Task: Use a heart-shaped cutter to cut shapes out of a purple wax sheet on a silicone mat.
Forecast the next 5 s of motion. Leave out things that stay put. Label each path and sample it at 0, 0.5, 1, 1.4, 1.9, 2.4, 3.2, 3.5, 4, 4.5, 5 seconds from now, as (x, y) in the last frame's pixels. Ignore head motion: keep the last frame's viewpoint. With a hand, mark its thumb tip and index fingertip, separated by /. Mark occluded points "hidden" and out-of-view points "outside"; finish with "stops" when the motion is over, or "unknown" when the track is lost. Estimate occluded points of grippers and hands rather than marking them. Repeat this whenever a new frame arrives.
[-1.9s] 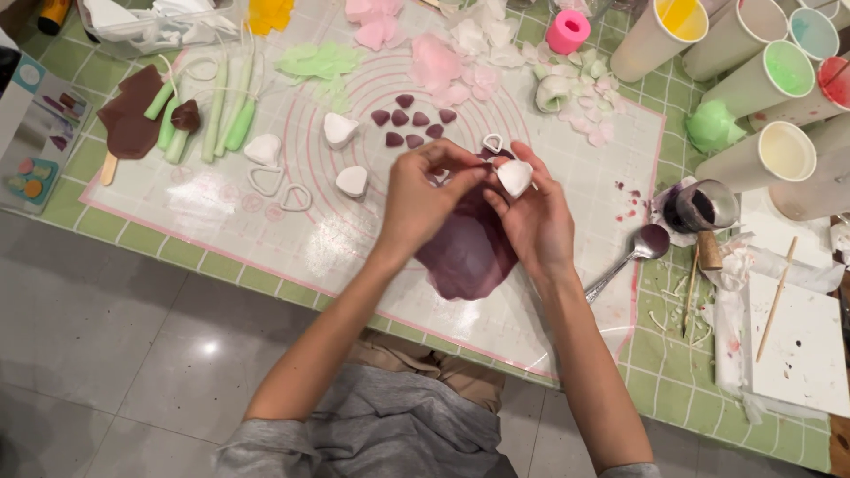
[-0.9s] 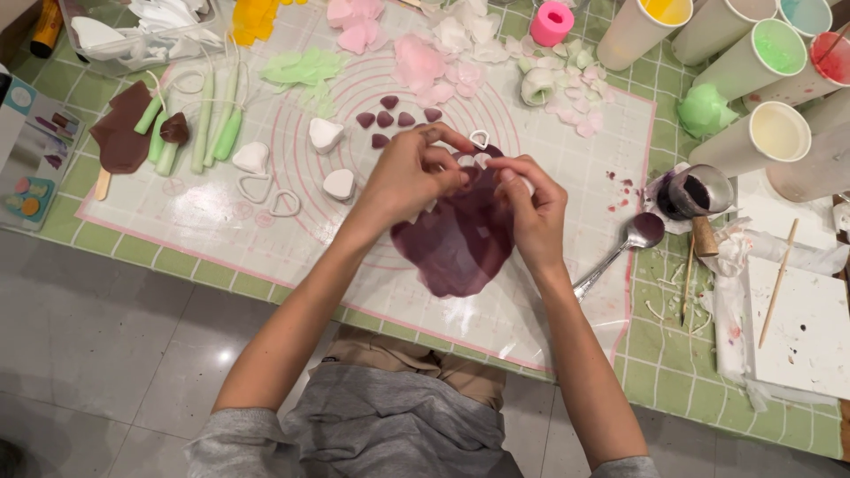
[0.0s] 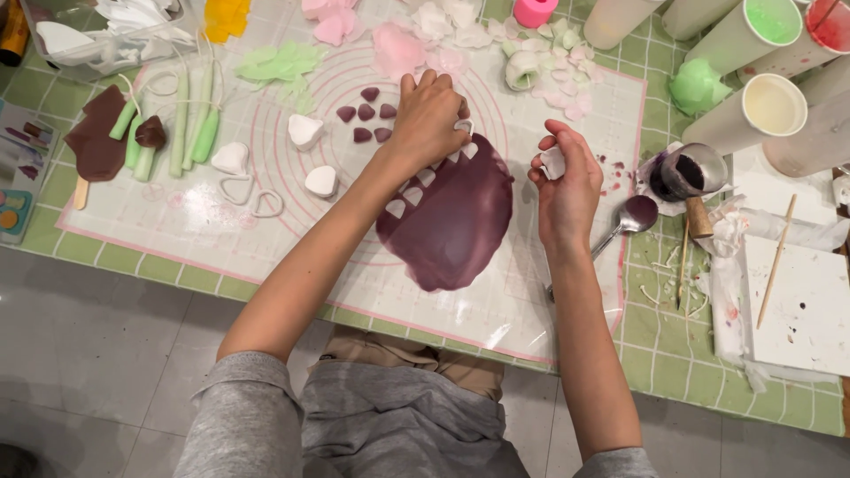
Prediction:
small white heart-shaped cutter: (464, 129) (448, 178) (448, 177) (451, 180) (455, 182) (450, 180) (443, 183) (442, 173) (459, 178) (461, 178) (387, 147)
white concave petal mold half: (552, 162) (496, 185) (492, 190) (491, 192) (488, 196) (492, 194) (528, 202) (497, 189) (501, 193) (511, 191) (518, 187)
purple wax petal: hidden hidden hidden hidden hidden hidden hidden (443, 171) (461, 177) (469, 177) (486, 170)
left hand: (464, 139)/(461, 118) (449, 194)/(449, 168) (448, 194)/(449, 170) (444, 178)/(448, 172) (453, 185)/(441, 187) (453, 194)/(443, 180) (448, 195)/(444, 173) (444, 178)/(440, 161) (457, 176)/(460, 165) (456, 178)/(462, 166) (379, 143)/(391, 131)
right hand: (566, 135)/(549, 124) (462, 183)/(466, 161) (457, 189)/(464, 170) (457, 189)/(463, 170) (459, 193)/(463, 183) (465, 190)/(463, 175) (499, 196)/(495, 180) (460, 202)/(460, 160) (462, 193)/(462, 159) (473, 188)/(474, 167) (485, 173)/(478, 178)

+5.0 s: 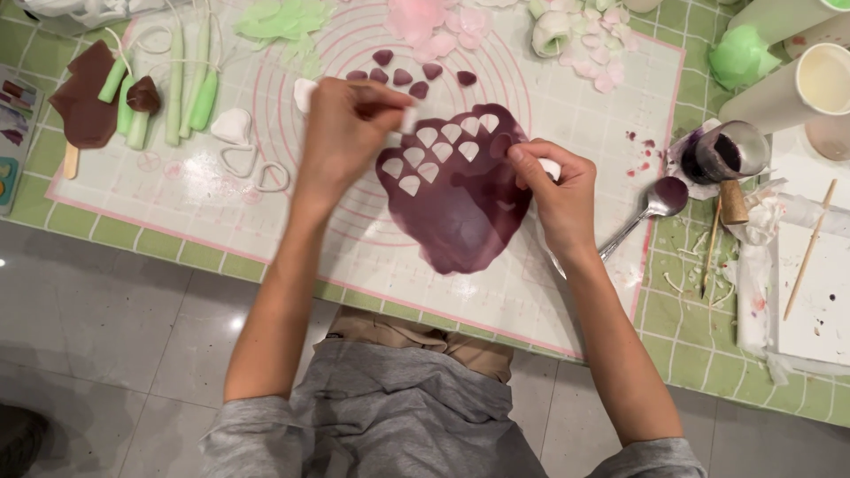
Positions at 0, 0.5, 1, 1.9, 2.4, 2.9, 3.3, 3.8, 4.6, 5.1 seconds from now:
small white heart-shaped cutter: (408, 121) (379, 127) (352, 133) stops
white concave petal mold half: (549, 169) (524, 180) (495, 169) (492, 163) (491, 161) (497, 166) (502, 165) (516, 170) (481, 171) (491, 171)
white convex petal mold half: (332, 160) (332, 160) (332, 160) (332, 160) (403, 146) (495, 163) (503, 160) (516, 165) (441, 161) (334, 175)
purple wax petal: (514, 149) (480, 162) (488, 170) (492, 162) (490, 160) hidden hidden hidden (479, 170) (490, 170)
left hand: (398, 115)/(412, 103) (411, 126)/(410, 119) (483, 170)/(474, 158) (457, 150)/(451, 129) (421, 172)/(408, 103) (491, 187)/(519, 122) (510, 180)/(496, 125) (508, 169)/(512, 146) (465, 190)/(452, 147) (445, 175)/(439, 152)
right hand: (513, 153)/(504, 157) (495, 168)/(484, 176) (515, 155)/(477, 140) (516, 151)/(478, 144) (520, 148)/(478, 142) (528, 149)/(501, 149) (508, 162)/(488, 147) (520, 165)/(502, 154) (498, 167)/(468, 147) (510, 169)/(486, 150)

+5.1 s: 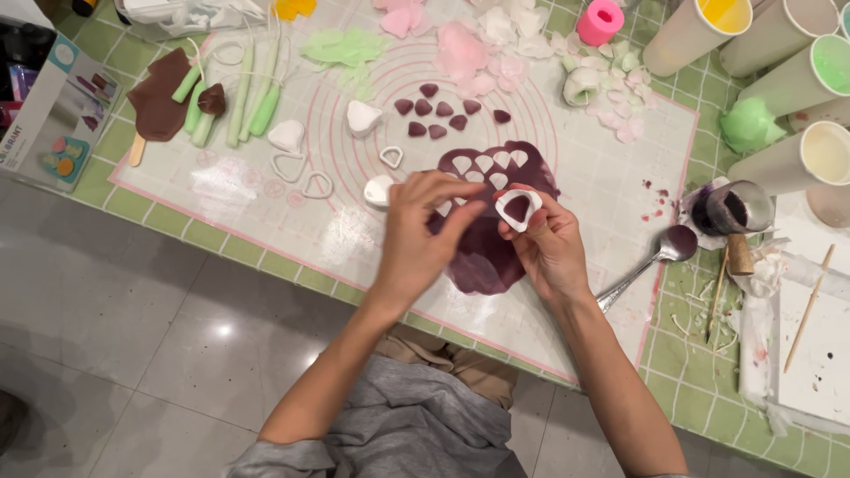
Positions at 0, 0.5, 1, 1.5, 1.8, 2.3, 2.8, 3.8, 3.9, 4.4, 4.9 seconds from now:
small white heart-shaped cutter: (390, 157) (390, 157) (390, 157) (390, 157) (390, 157) (390, 157) (390, 161) (522, 186) (522, 187) (519, 188) (516, 191)
white concave petal mold half: (518, 208) (520, 199) (517, 203) (536, 188) (556, 182) (583, 195) (567, 202) (561, 208) (561, 208) (557, 212) (567, 208)
purple wax petal: (518, 207) (516, 199) (513, 199) (478, 131) stops
left hand: (480, 207)/(477, 186) (522, 228)/(507, 200) (510, 217)/(504, 207) (475, 142)/(461, 139) (479, 130)/(476, 130) (396, 135)/(397, 128) (394, 169)/(388, 149) (517, 176)/(509, 175) (517, 179)/(510, 175) (510, 186)/(510, 179) (502, 189)/(503, 188)
right hand: (538, 209)/(514, 188) (537, 203)/(520, 182) (529, 207)/(518, 183) (558, 187)/(537, 170) (577, 182)/(558, 166) (613, 190)/(587, 174) (583, 181)/(569, 181) (526, 198)/(536, 175) (525, 199)/(536, 176) (523, 200)/(530, 177) (519, 197)/(524, 193)

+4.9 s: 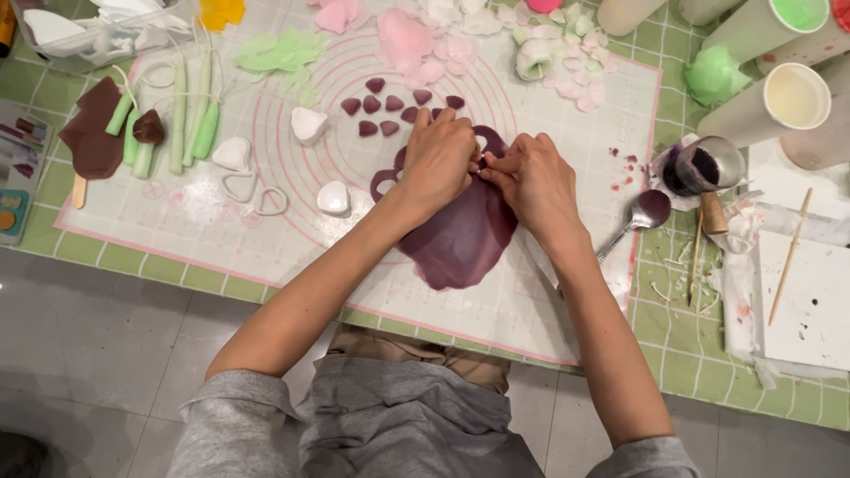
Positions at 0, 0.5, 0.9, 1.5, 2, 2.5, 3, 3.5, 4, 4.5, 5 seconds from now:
small white heart-shaped cutter: (479, 165) (481, 158) (479, 156) (492, 145) (508, 162) (500, 165) (403, 121) (339, 140) stops
white concave petal mold half: (532, 175) (541, 170) (559, 168) (531, 178) (552, 181) (547, 178) (553, 173) (518, 177) (483, 181) stops
purple wax petal: hidden hidden hidden (492, 146) (509, 164) (512, 162) (516, 149) (482, 159) (482, 166) (483, 173) (483, 181)
left hand: (467, 165)/(467, 164) (485, 160)/(468, 149) (479, 163)/(471, 155) (491, 148)/(494, 131) (504, 160)/(508, 154) (499, 164)/(501, 154) (394, 122)/(407, 110) (466, 159)/(464, 152) (476, 183)/(473, 169) (473, 190)/(490, 151) (474, 182)/(481, 168)
right hand: (483, 170)/(488, 166) (511, 155)/(518, 131) (534, 140)/(529, 130) (490, 173)/(505, 129) (512, 170)/(516, 146) (512, 172)/(514, 147) (523, 151)/(513, 158) (500, 166)/(483, 166) (500, 157)/(471, 155) stops

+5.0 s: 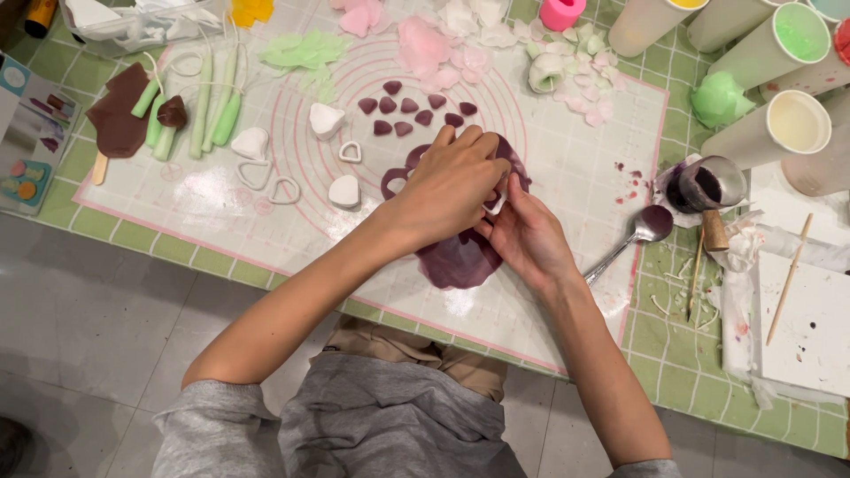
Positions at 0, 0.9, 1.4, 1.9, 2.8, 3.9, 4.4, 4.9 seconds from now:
white concave petal mold half: (495, 202) (488, 190) (484, 201) (491, 202) (503, 201) (477, 185) (483, 188) (490, 191)
white convex petal mold half: (344, 191) (350, 187) (486, 192) (494, 194) (502, 195) (411, 182) (335, 187) (335, 187)
purple wax petal: (493, 199) (488, 188) hidden hidden hidden (477, 183) (483, 186) (486, 189)
left hand: (483, 200)/(492, 187) (365, 209)/(355, 172) (481, 222)/(502, 145) (507, 223)/(502, 152) (507, 194)/(507, 177) (428, 206)/(407, 175) (444, 198)/(444, 170) (478, 204)/(481, 175)
right hand: (518, 177)/(484, 173) (517, 174)/(474, 171) (517, 180)/(479, 183) (498, 192)/(475, 181) (504, 200)/(492, 184) (500, 185)/(467, 157) (506, 190)/(476, 180) (502, 195)/(479, 179)

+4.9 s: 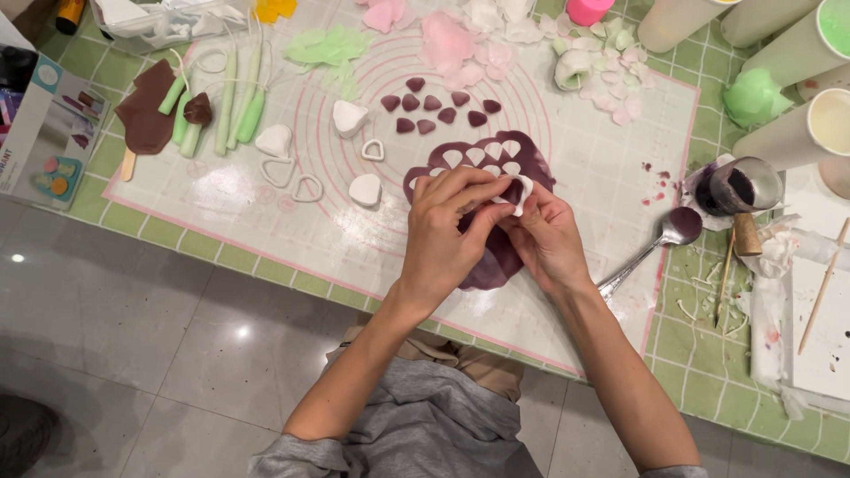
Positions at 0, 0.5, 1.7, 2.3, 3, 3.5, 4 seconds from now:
small white heart-shaped cutter: (373, 150) (373, 150) (373, 150) (423, 169) (479, 190) (474, 194) (480, 200)
white concave petal mold half: (515, 193) (508, 194) (581, 158) (598, 180) (530, 191) (519, 196) (513, 202)
purple wax petal: (511, 191) (504, 192) (512, 109) stops
left hand: (506, 208)/(510, 178) (502, 207)/(497, 196) (492, 109)/(499, 100) (389, 155)/(390, 133) (472, 206)/(477, 187) (465, 196)/(474, 179) (461, 213)/(463, 199)
right hand: (528, 198)/(503, 180) (517, 200)/(502, 192) (609, 157)/(580, 150) (617, 156)/(602, 158) (500, 209)/(491, 191) (499, 221)/(483, 196) (494, 223)/(482, 199)

